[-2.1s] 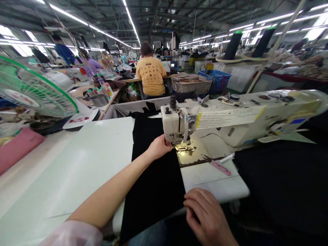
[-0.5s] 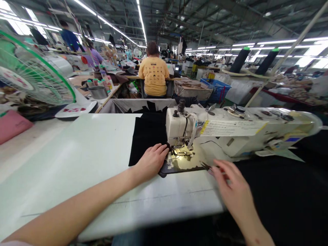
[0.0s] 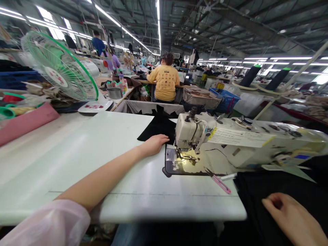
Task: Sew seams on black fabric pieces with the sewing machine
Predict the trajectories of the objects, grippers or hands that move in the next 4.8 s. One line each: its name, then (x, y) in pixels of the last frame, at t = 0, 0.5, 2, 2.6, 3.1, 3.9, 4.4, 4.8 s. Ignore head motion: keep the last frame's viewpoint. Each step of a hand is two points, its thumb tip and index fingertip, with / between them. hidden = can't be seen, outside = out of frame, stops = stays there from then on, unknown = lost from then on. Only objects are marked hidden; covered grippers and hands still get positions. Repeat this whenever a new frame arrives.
black fabric piece: (269, 195) hidden (179, 218) (169, 190) (170, 207) (172, 212) (180, 206) (152, 202)
left hand: (161, 142)/(170, 141) (191, 200)/(199, 171) unknown

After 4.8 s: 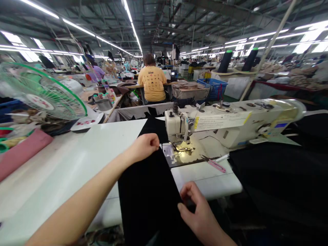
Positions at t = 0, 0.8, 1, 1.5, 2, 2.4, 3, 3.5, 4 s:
black fabric piece: (149, 195) (155, 180) (155, 180) (155, 163) (152, 141) (151, 140) (149, 134) stops
black fabric piece: hidden hidden hidden hidden hidden hidden (290, 178) (290, 178) (301, 183)
left hand: (157, 150)/(156, 150) (171, 149)/(169, 148) (171, 148)/(170, 147) (175, 191)/(180, 188) (171, 155)/(172, 158) (165, 154)/(170, 148) (175, 181)/(183, 175) (188, 199)/(199, 193) (233, 190)/(246, 189)
right hand: (182, 203)/(183, 199) (191, 198)/(182, 198) (191, 198)/(182, 197) (188, 185)/(177, 180) (180, 158)/(173, 155) (230, 162)/(230, 157) (265, 168)/(263, 164) (272, 178)/(263, 175) (268, 194)/(263, 193)

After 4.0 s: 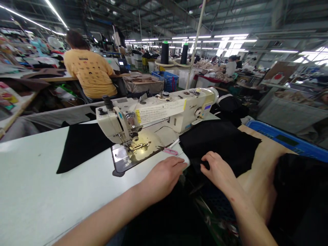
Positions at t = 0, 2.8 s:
black fabric piece: (219, 147) (103, 229)
left hand: (180, 172)/(189, 166) outside
right hand: (204, 163)/(202, 163) (147, 195)/(147, 200)

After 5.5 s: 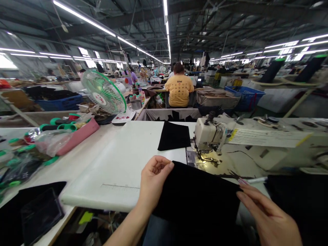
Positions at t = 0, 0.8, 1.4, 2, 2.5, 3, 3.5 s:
black fabric piece: (197, 202) (183, 187) (178, 195) (180, 183) (181, 165) (179, 145) (175, 140)
left hand: (172, 164)/(167, 165) (172, 150)/(169, 148) (191, 157)/(192, 157) (196, 152)/(195, 150) (200, 195)/(207, 194) (196, 162)/(199, 164) (189, 155)/(196, 152)
right hand: (236, 193)/(236, 188) (223, 184)/(227, 186) (218, 214)/(209, 212) (219, 209)/(209, 205) (214, 195)/(204, 188) (203, 163)/(199, 162) (260, 198)/(248, 189)

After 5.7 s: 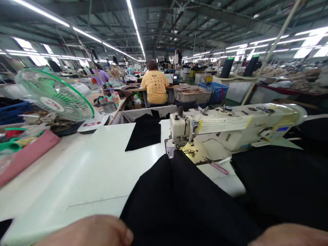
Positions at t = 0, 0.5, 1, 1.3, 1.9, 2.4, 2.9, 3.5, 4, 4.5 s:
black fabric piece: hidden hidden (172, 191) (166, 192) (172, 196) (168, 195) (169, 191) (176, 186) (173, 180) (160, 189)

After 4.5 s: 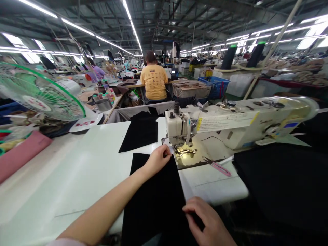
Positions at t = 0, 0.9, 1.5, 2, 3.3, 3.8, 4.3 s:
black fabric piece: (154, 198) (157, 169) (154, 147) (153, 143) (131, 137) stops
black fabric piece: hidden hidden hidden (285, 178) (260, 212) (207, 215) (176, 216)
left hand: (169, 156)/(169, 157) (179, 177)/(181, 176) (174, 164)/(178, 165) (164, 158)/(172, 149) (181, 178)/(203, 163) unknown
right hand: (193, 213)/(184, 215) (196, 202)/(183, 200) (181, 162)/(177, 163) (247, 167)/(249, 163) unknown

